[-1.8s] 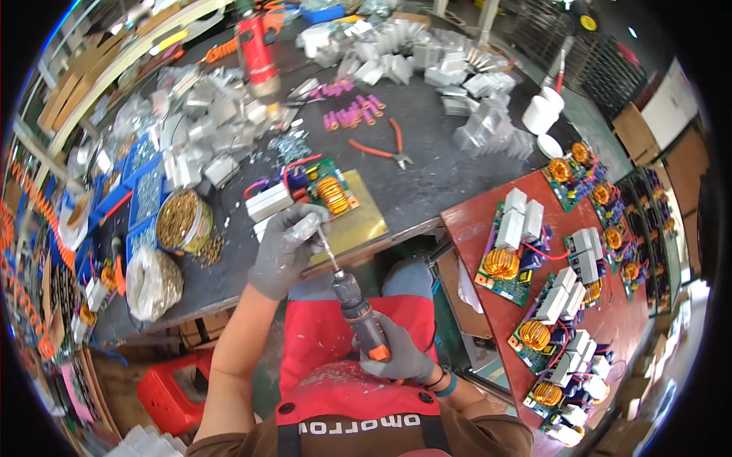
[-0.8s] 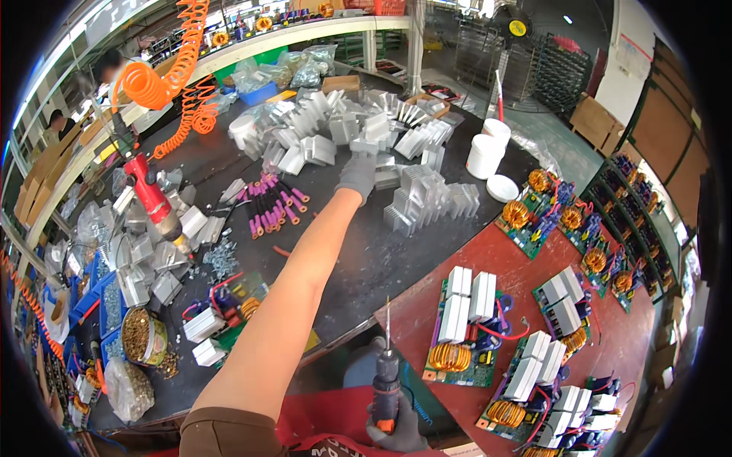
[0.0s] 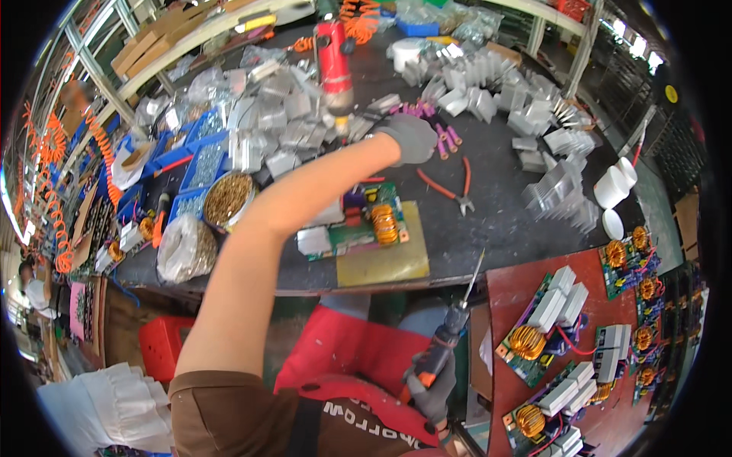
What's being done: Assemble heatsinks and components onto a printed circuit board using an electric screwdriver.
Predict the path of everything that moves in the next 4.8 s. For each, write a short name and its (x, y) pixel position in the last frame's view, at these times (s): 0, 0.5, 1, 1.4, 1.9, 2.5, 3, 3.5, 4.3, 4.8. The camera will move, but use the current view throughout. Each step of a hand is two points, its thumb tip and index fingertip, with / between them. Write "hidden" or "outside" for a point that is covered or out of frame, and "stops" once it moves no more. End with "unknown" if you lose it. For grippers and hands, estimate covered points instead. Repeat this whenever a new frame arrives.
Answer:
grey and orange electric screwdriver: (438, 348) (415, 344) (422, 345) (415, 345) (406, 340) (394, 348) (402, 355) (398, 355) (394, 357) (392, 355)
finned aluminium heatsink: hidden hidden hidden hidden hidden (256, 192) (356, 197) (356, 228) stops
left hand: (427, 155)/(417, 151) (307, 171)/(317, 154) (248, 107)/(236, 100) (261, 109)/(238, 100) (208, 116)/(198, 98) (237, 179)/(252, 172) (355, 200)/(348, 188) (354, 245)/(351, 217) (351, 242)/(349, 216) (347, 246)/(349, 218)
right hand: (407, 376)/(431, 353) (384, 379)/(407, 351) (395, 380)/(414, 353) (386, 380)/(403, 354) (383, 379)/(400, 353) (369, 385)/(394, 352) (373, 392)/(402, 359) stops

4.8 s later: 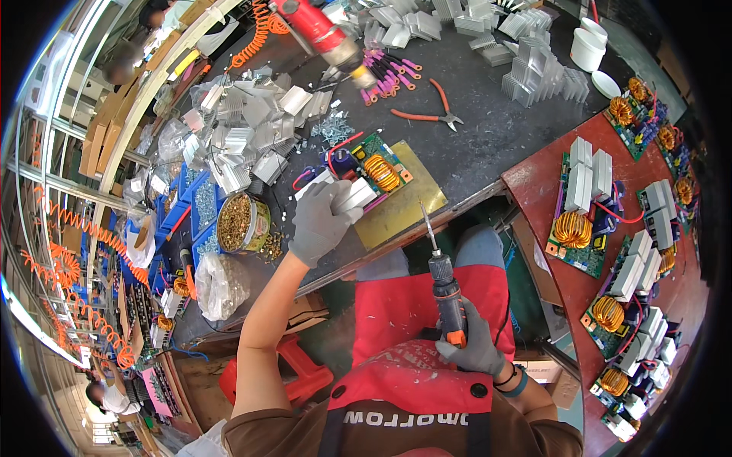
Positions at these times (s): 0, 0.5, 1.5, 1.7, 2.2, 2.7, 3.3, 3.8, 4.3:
grey and orange electric screwdriver: (447, 297) (448, 299) (440, 299) (441, 298) (441, 297) (441, 298) (423, 302) (416, 296) (416, 297)
left hand: (357, 211)/(346, 184) (361, 209)/(351, 181) (357, 216)/(350, 176) (355, 213)/(351, 176) (364, 207)/(351, 176) (372, 198)/(352, 182) (355, 206)/(351, 178) stops
right hand: (438, 346)/(452, 300) (438, 346)/(452, 297) (434, 345)/(445, 296) (434, 344)/(446, 295) (432, 345)/(447, 297) (435, 345)/(445, 298) (420, 340)/(421, 289) (414, 334)/(415, 285) (413, 335)/(417, 285)

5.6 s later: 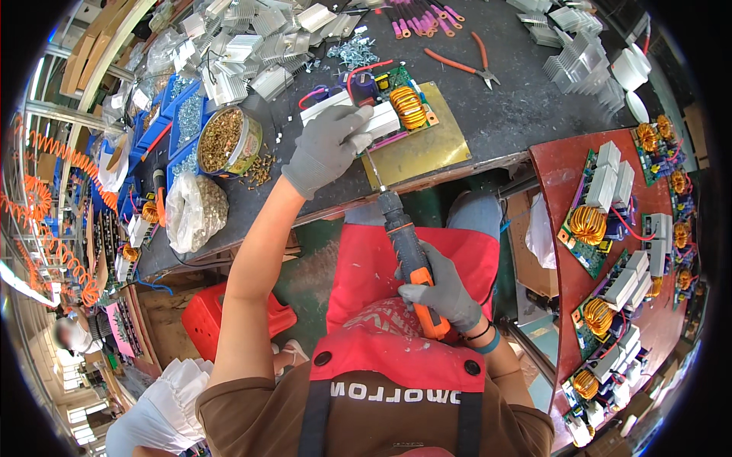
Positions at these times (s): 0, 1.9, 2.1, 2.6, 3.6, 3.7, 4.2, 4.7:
grey and orange electric screwdriver: (408, 251) (410, 249) (410, 250) (436, 253) (423, 276) (425, 276) (437, 264) (451, 281)
left hand: (367, 139)/(368, 109) (366, 138)/(371, 111) (365, 137)/(369, 110) (294, 142)/(289, 130) (331, 180)/(342, 166) (332, 181)/(345, 169) (350, 181)/(365, 171) (375, 181)/(388, 173)
right hand: (401, 291)/(404, 246) (401, 291)/(410, 239) (402, 291)/(410, 240) (431, 298)/(434, 247) (433, 333)/(424, 271) (434, 334)/(427, 271) (440, 321)/(443, 258) (454, 326)/(446, 276)

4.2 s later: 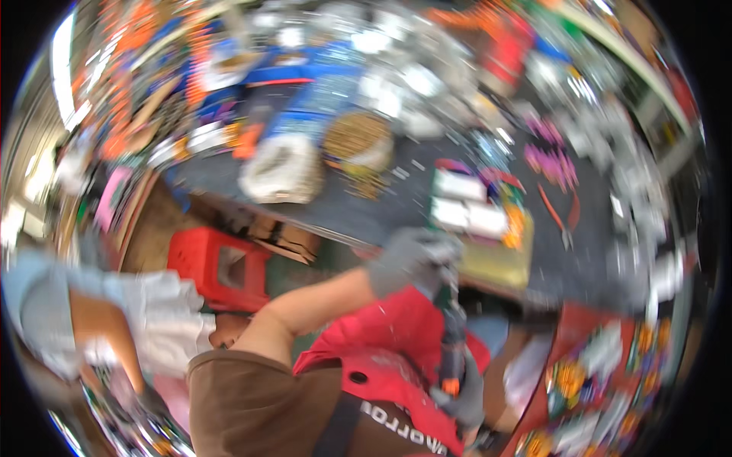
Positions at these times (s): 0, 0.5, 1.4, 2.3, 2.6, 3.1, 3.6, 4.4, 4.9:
grey and orange electric screwdriver: (453, 348) (456, 367) (459, 336) (456, 333) (455, 331) (455, 328) (453, 326) (464, 335) (449, 355)
left hand: (450, 252)/(459, 250) (469, 265)/(478, 264) (474, 228)/(487, 205) (474, 230)/(487, 207) (476, 232)/(488, 205) (478, 230)/(489, 206) (478, 229)/(489, 205) (393, 179)/(387, 170) (400, 186)/(402, 180)
right hand: (429, 392)/(459, 346) (440, 401)/(454, 361) (438, 365)/(461, 327) (437, 362)/(457, 323) (436, 361)/(455, 322) (435, 359)/(452, 322) (433, 359)/(450, 323) (450, 361)/(460, 329) (436, 391)/(449, 347)

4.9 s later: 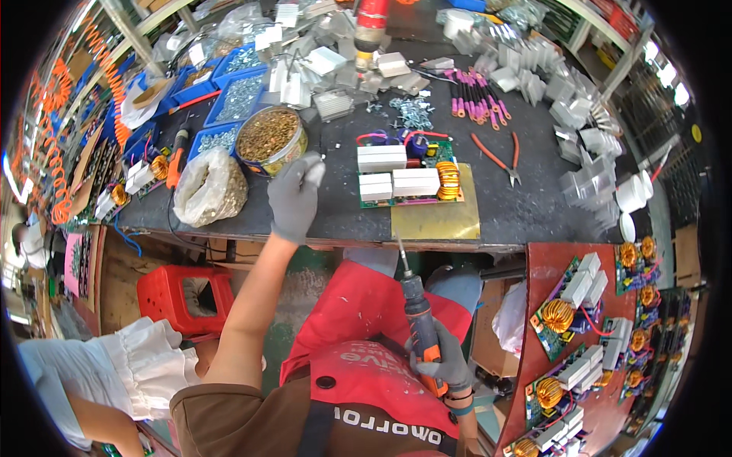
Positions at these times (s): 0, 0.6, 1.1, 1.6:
grey and orange electric screwdriver: (421, 326) (427, 339) (429, 339) (427, 332)
left hand: (321, 172)/(322, 166) (399, 233)/(401, 237) (409, 231)/(409, 240) (406, 229)/(407, 236)
right hand: (419, 365)/(420, 318) (425, 384)/(427, 330) (420, 383)/(436, 327) (418, 369)/(445, 321)

